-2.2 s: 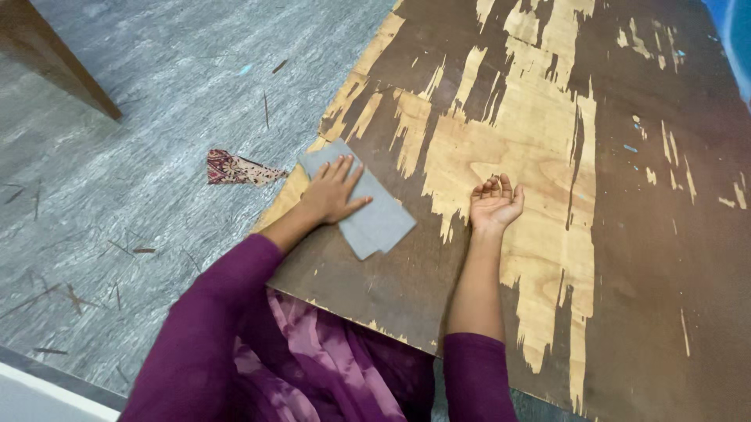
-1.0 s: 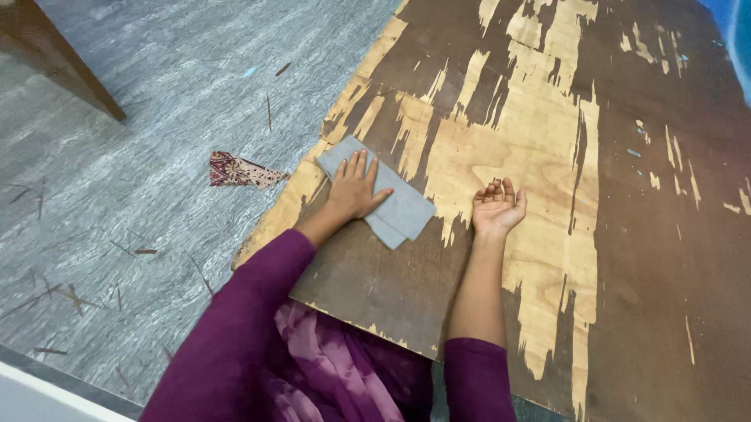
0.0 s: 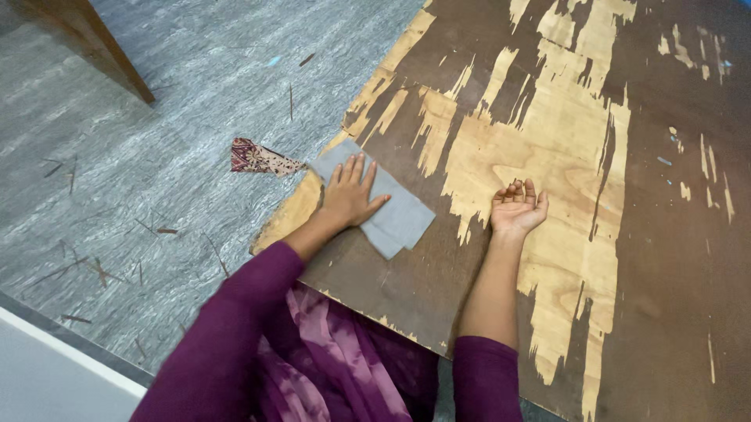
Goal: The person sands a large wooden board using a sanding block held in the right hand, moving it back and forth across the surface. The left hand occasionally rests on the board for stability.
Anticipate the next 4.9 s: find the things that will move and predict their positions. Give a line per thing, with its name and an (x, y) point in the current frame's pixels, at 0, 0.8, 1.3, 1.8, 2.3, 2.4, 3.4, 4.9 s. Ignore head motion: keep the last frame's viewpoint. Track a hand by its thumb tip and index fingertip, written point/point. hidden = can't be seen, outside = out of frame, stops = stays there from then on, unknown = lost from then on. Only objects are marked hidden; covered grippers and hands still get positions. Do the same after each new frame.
folded grey sandpaper sheet: (372, 199) (344, 259) (420, 217) (381, 214) (417, 272) (406, 285) (384, 291) (378, 209)
left hand: (387, 196)/(371, 160) (364, 258)/(340, 217) (436, 218)/(423, 182) (394, 214)/(383, 176) (428, 285)/(436, 243) (417, 296)/(423, 252) (400, 303)/(401, 256) (396, 210)/(383, 173)

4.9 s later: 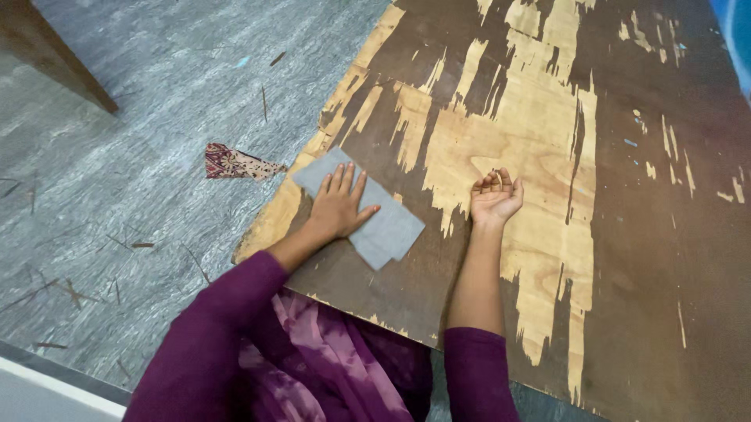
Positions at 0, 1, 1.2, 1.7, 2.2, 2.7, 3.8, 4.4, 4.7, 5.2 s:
folded grey sandpaper sheet: (358, 207) (384, 249) (391, 235) (380, 229) (377, 215) (365, 233) (369, 268) (381, 210) (358, 254) (387, 219)
left hand: (376, 207)/(361, 170) (317, 112)/(329, 116) (307, 112)/(328, 117) (295, 108)/(317, 111) (333, 132)/(332, 128) (336, 140)/(334, 131) stops
right hand: (521, 180)/(504, 172) (337, 231)/(351, 191) (342, 213)/(355, 177) (333, 200)/(361, 179) (343, 195)/(350, 169) (330, 216)/(334, 184) (332, 255)/(335, 222) (348, 184)/(358, 158) (321, 241)/(323, 207) (354, 195)/(364, 167)

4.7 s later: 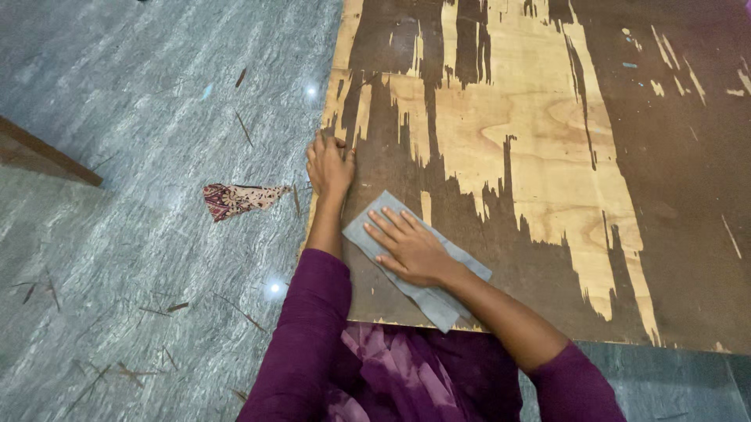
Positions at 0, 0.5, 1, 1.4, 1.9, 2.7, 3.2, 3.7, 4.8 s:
folded grey sandpaper sheet: (417, 259) (428, 214) (418, 270) (439, 212) (417, 268) (399, 225) (450, 244) (408, 235) (409, 265)
right hand: (377, 257)/(367, 223) (390, 201)/(390, 170) (377, 272)/(365, 237) (402, 198)/(404, 167) (376, 270)/(364, 236) (354, 222)/(350, 189) (412, 232)/(405, 201) (364, 230)/(357, 197) (359, 270)/(351, 233)

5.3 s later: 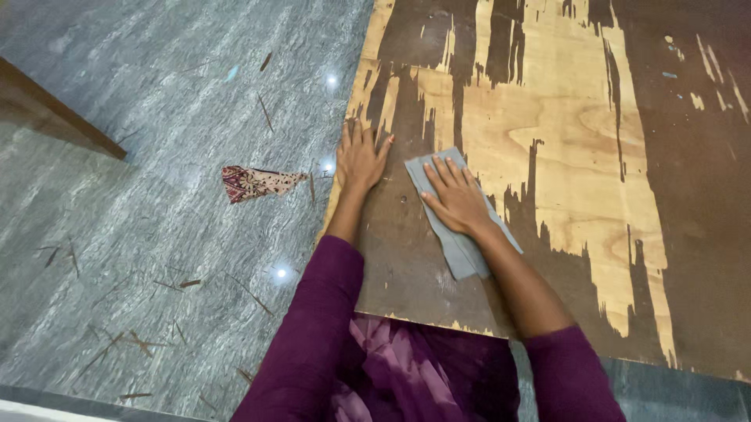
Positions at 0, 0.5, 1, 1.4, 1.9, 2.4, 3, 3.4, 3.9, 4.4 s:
folded grey sandpaper sheet: (462, 212) (418, 278) (485, 217) (430, 209) (483, 255) (420, 219) (475, 268) (420, 246) (466, 226) (427, 277)
left hand: (391, 139)/(371, 129) (341, 117)/(302, 111) (299, 140)/(272, 174) (302, 137)/(274, 167) (372, 145)/(360, 124) (374, 142)/(364, 126) (408, 161)/(393, 138) (387, 139)/(386, 134) (376, 150)/(372, 146) (376, 149)/(368, 143)
right hand: (424, 195)/(428, 165) (369, 290)/(355, 251) (445, 200)/(447, 169) (383, 204)/(387, 165) (438, 248)/(433, 213) (379, 211)/(375, 177) (434, 254)/(440, 216) (378, 245)/(372, 209) (431, 209)/(439, 176) (382, 284)/(378, 241)

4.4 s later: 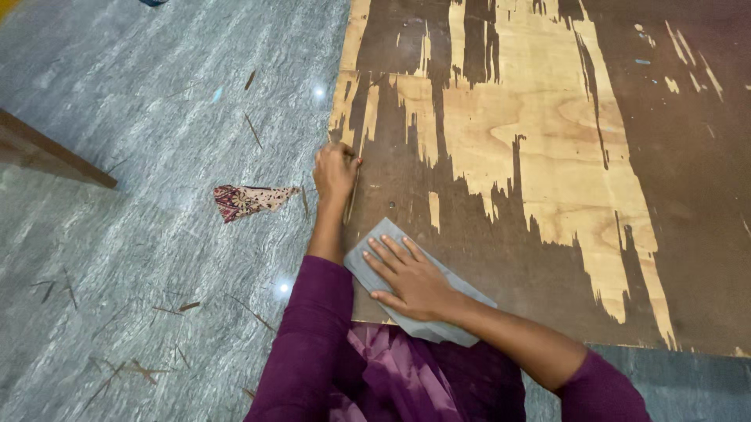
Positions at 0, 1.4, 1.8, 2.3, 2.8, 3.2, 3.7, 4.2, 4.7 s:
folded grey sandpaper sheet: (418, 284) (404, 230) (451, 244) (406, 252) (449, 221) (427, 281) (410, 173) (437, 296) (475, 293)
left hand: (359, 161)/(350, 155) (354, 154)/(348, 153) (367, 153)/(361, 150) (362, 148)/(353, 136) (363, 149)/(353, 138) (356, 145)/(352, 138) (355, 143)/(350, 135) (361, 143)/(350, 134) (376, 152)/(356, 137)
right hand: (373, 295)/(366, 252) (359, 224)/(357, 189) (413, 231)/(417, 195) (362, 248)/(355, 216) (414, 206)/(420, 174) (385, 285)/(378, 246) (373, 159)/(380, 132) (397, 312)/(383, 269) (435, 288)/(453, 248)

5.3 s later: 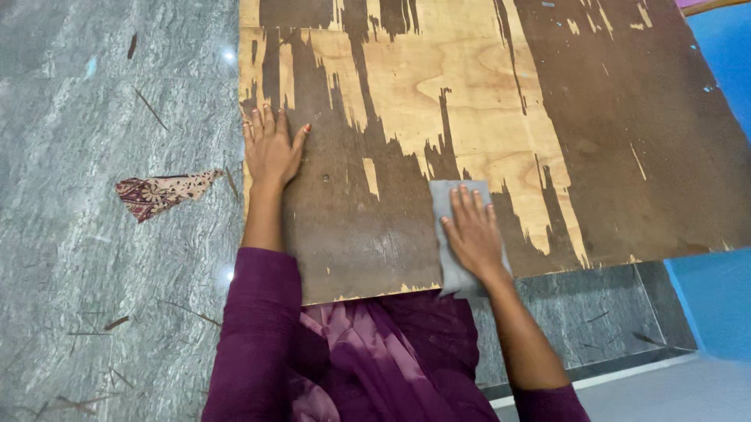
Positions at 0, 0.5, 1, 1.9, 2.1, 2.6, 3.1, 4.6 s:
folded grey sandpaper sheet: (469, 238) (417, 217) (346, 211) (355, 158) (352, 196) (482, 222) (417, 236) (387, 201)
left hand: (307, 127)/(279, 107) (296, 120)/(278, 109) (272, 109)/(273, 104) (272, 114)/(274, 109) (281, 120)/(275, 112) (307, 133)/(287, 113) (310, 133)/(290, 113) (229, 102)/(261, 97)
right hand: (445, 218)/(457, 187) (385, 201)/(390, 167) (305, 217)/(290, 181) (313, 153)/(312, 119) (313, 209)/(297, 172) (449, 214)/(455, 180) (379, 243)/(380, 206) (348, 196)/(346, 160)

